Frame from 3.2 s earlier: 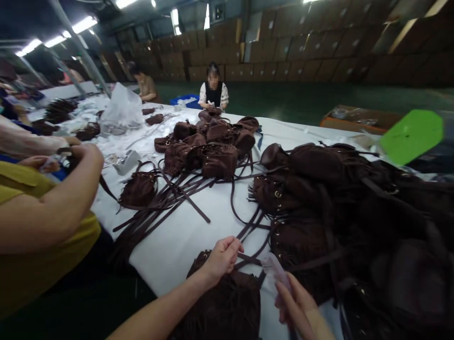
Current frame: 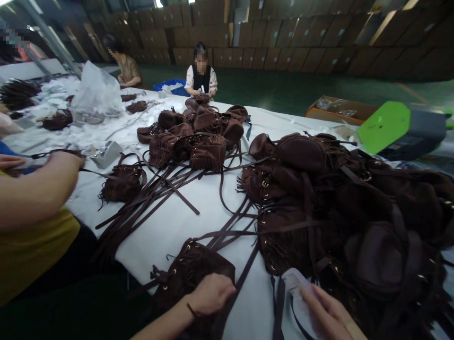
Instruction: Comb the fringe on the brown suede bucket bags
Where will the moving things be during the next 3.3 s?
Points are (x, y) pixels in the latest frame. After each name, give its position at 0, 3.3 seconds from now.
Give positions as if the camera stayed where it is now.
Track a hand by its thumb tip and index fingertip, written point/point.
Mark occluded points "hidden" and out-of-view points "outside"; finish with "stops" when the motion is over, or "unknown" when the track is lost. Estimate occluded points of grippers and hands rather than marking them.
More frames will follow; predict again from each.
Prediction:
brown suede fringed bucket bag: (193, 285) (176, 142)
left hand: (245, 297)/(244, 296) (215, 187)/(215, 189)

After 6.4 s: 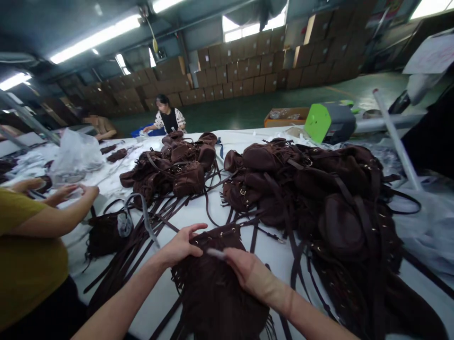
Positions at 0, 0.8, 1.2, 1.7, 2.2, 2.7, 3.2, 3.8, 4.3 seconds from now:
pale lilac plastic comb: (219, 255) (240, 330) (213, 290) (226, 301) (258, 284) (261, 290) (226, 259) (258, 224) (236, 260)
brown suede fringed bucket bag: (216, 288) (219, 283) (218, 288) (222, 300) (225, 304) (227, 308) (233, 249) (232, 224) (239, 227)
left hand: (200, 254)/(207, 227) (213, 258)/(215, 257) (209, 250)/(211, 251) (218, 271)/(225, 259) unknown
right hand: (232, 261)/(224, 262) (257, 309)/(246, 308) (220, 286)/(222, 288) (229, 285)/(238, 300) (267, 280)/(276, 299) (270, 289)/(270, 295) (232, 257)/(236, 260) (264, 223)/(265, 223) (244, 264)/(248, 271)

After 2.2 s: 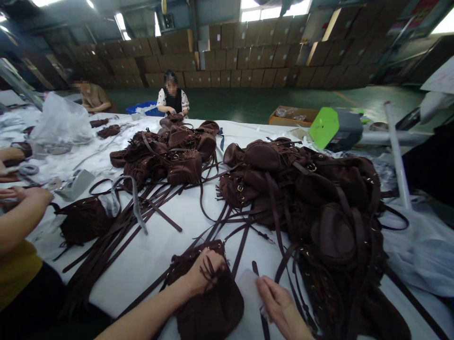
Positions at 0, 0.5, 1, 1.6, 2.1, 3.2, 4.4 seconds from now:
pale lilac plastic comb: (250, 286) (249, 289) (219, 256) (262, 230) (231, 263) (254, 281) (188, 324)
brown suede fringed bucket bag: (212, 301) (213, 304) (226, 247) (232, 224) (237, 226) (224, 273) outside
right hand: (260, 284)/(266, 302) (259, 289)/(257, 293) (225, 255)/(228, 259) (271, 232)/(270, 230) (240, 268)/(242, 274) (262, 288)/(255, 290) (195, 327)/(196, 333)

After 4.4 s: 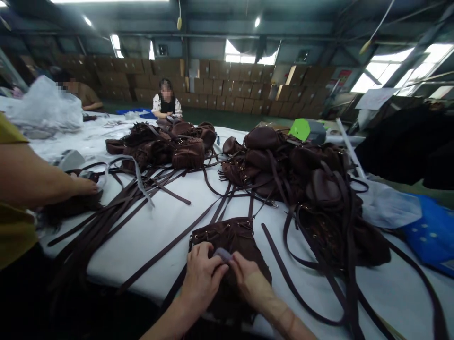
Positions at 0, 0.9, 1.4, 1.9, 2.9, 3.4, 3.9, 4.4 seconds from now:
pale lilac plastic comb: (224, 256) (275, 319) (310, 299) (316, 315) (310, 310) (329, 306) (288, 282) (301, 278)
brown suede fringed bucket bag: (228, 269) (245, 275) (270, 299) (269, 290) (261, 293) (267, 294) (271, 303) (267, 290)
left hand: (223, 264)/(223, 267) (274, 263)/(268, 276) (310, 286)/(307, 296) (290, 252)/(284, 246) (302, 285)/(289, 293) (285, 243)/(273, 254) (295, 242)/(288, 246) (297, 266)/(298, 270)
right hand: (233, 254)/(233, 263) (287, 309)/(281, 322) (325, 287)/(305, 277) (334, 311)/(312, 300) (318, 298)/(311, 309) (339, 302)/(324, 297) (292, 271)/(276, 261) (307, 272)/(289, 259)

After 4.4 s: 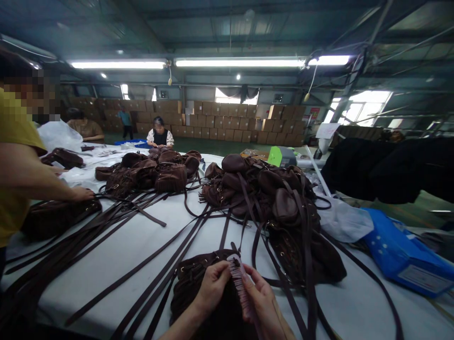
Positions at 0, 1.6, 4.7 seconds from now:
pale lilac plastic comb: (239, 280) (240, 325) hidden
brown suede fringed bucket bag: (208, 295) (202, 304) (225, 296)
left hand: (235, 268)/(240, 274) (216, 250)/(214, 268) (239, 267)/(226, 252)
right hand: (240, 272)/(235, 266) (248, 307)/(239, 284) unknown

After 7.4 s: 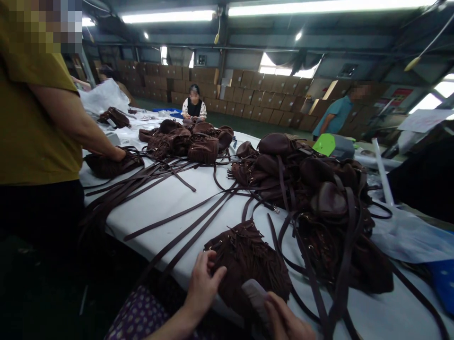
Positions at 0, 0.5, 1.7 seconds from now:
pale lilac plastic comb: (257, 298) (238, 270) (214, 295)
brown suede fringed bucket bag: (247, 265) (245, 268) (244, 282)
left hand: (225, 272)/(221, 261) (219, 270)/(213, 258) (234, 263)/(228, 274)
right hand: (265, 299)/(259, 287) (245, 267)/(242, 266) (220, 285)/(213, 273)

